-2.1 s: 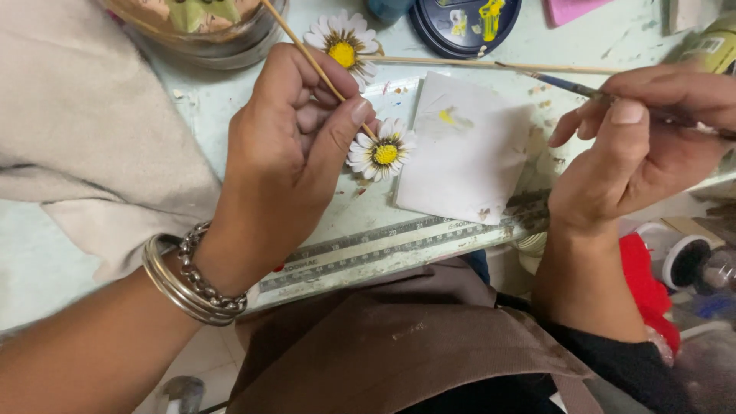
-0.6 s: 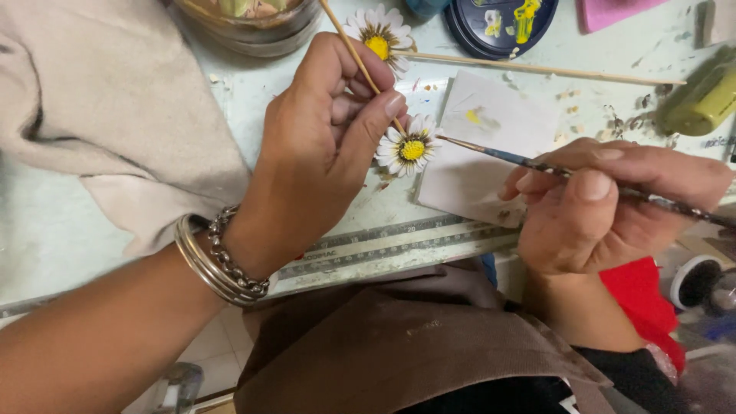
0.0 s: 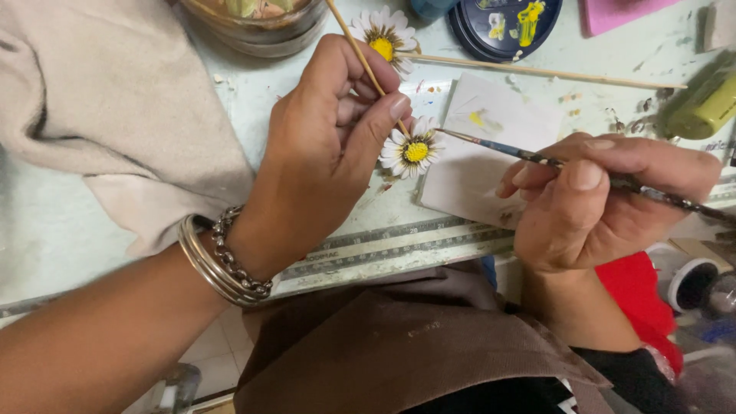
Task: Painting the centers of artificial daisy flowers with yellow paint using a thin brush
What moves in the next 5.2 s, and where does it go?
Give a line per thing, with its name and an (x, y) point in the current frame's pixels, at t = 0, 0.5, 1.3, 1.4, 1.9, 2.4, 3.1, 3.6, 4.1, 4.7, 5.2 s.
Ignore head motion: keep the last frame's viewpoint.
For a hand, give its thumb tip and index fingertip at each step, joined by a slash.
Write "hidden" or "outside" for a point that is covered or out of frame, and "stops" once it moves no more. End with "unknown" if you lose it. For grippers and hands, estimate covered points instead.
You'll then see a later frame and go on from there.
thin paintbrush: (615, 182) (611, 187) (599, 213) (599, 208) (593, 214) (608, 214) (591, 223) (603, 221) (585, 221) (572, 232) (580, 236)
right hand: (593, 151)/(603, 143) (589, 162)/(611, 155) (560, 210)/(541, 182) (552, 241)/(518, 192) (555, 185)/(560, 168) (585, 191)/(598, 170) (559, 206)/(529, 209) (571, 207)/(534, 206) (548, 194)/(533, 195) (539, 198)/(556, 194) (546, 211)/(580, 205)

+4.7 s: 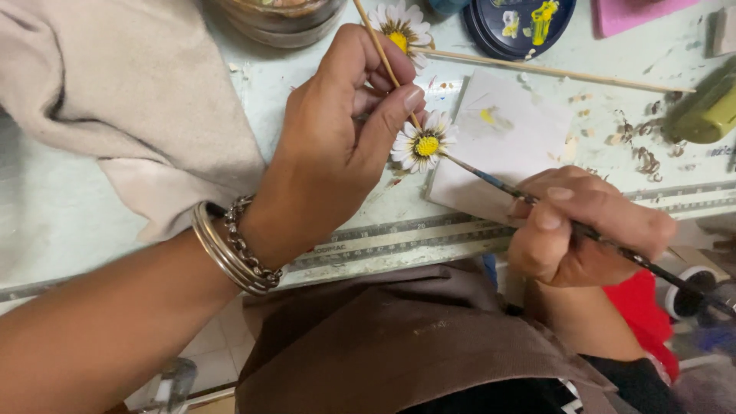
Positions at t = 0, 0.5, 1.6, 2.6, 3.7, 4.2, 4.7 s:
thin paintbrush: (584, 231) (589, 236) (564, 255) (556, 268) (571, 242) (584, 240) (568, 253)
wooden skewer: (362, 14) (363, 20) (360, 22) (353, 9) (261, 43) stops
white artificial daisy with yellow center: (427, 145) (422, 147) (419, 148) (426, 143) (456, 127) stops
left hand: (412, 91)/(406, 80) (412, 91)/(400, 84) (408, 94)/(396, 86) (411, 91)/(400, 81) (425, 107)/(402, 98) stops
right hand: (552, 197)/(569, 193) (555, 212)/(591, 205) (521, 218)/(541, 216) (505, 224)/(500, 217) (516, 213)/(523, 203) (532, 213)/(538, 206) (520, 219)/(528, 211)

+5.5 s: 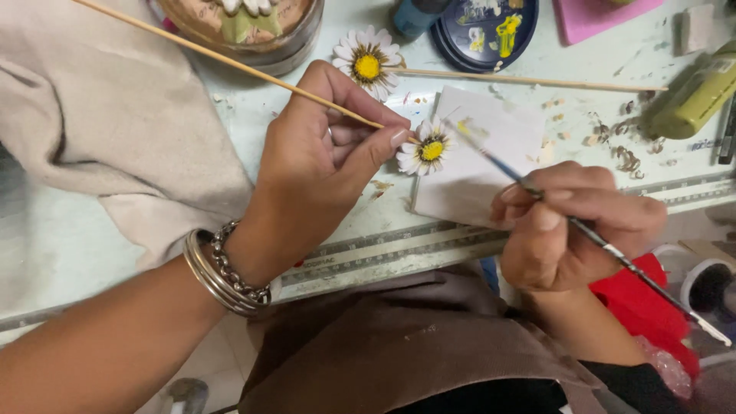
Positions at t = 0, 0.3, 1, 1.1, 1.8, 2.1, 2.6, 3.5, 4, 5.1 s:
thin paintbrush: (581, 227) (669, 105) (683, 25) (681, 25) (582, 239) (575, 231) (578, 230) (577, 232) (583, 235) (546, 255)
wooden skewer: (239, 67) (198, 41) (169, 23) (177, 28) (260, 62) (261, 62) (260, 62) (258, 62) (258, 63) (327, 67)
white artificial daisy with yellow center: (430, 151) (425, 149) (419, 147) (418, 148) (423, 147) (423, 147) (423, 148) (423, 148) (425, 150) (405, 166)
left hand: (403, 131)/(379, 119) (396, 129)/(374, 114) (389, 128)/(367, 114) (389, 126)/(369, 114) (392, 125)/(372, 109) (390, 124)/(370, 109) (393, 126)/(370, 110) (392, 127)/(372, 112) (393, 127)/(373, 112) (377, 115)/(371, 106)
right hand: (548, 198)/(564, 196) (652, 86)/(668, 74) outside outside (536, 207)/(525, 204) (525, 198)/(513, 203) (527, 195)/(510, 201) (530, 198)/(511, 200) (534, 201)/(520, 206) (503, 223)/(504, 230)

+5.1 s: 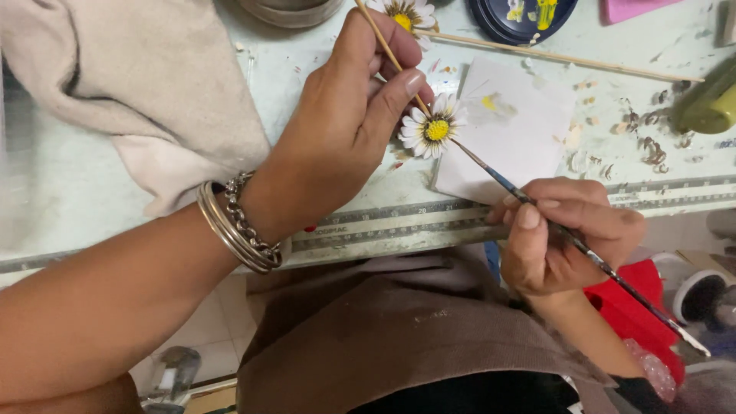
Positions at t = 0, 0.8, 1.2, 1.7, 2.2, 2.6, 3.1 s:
thin paintbrush: (569, 237) (548, 241) (606, 219) (580, 232) (561, 228) (586, 227) outside
wooden skewer: (366, 14) outside (363, 4) (371, 14) (370, 13) outside outside
white artificial daisy with yellow center: (436, 130) (430, 133) (424, 141) (429, 133) (430, 133) (432, 134) (447, 141)
left hand: (412, 72)/(407, 63) (412, 76)/(406, 69) (408, 79)/(406, 73) (412, 69)/(408, 65) (411, 71)/(408, 64) (416, 77)/(413, 65) (432, 93)/(419, 77)
right hand: (528, 201)/(526, 211) (511, 208)/(505, 217) (581, 200)/(598, 188) (537, 213)/(535, 204) (520, 206)/(521, 200) (545, 210)/(541, 202) outside

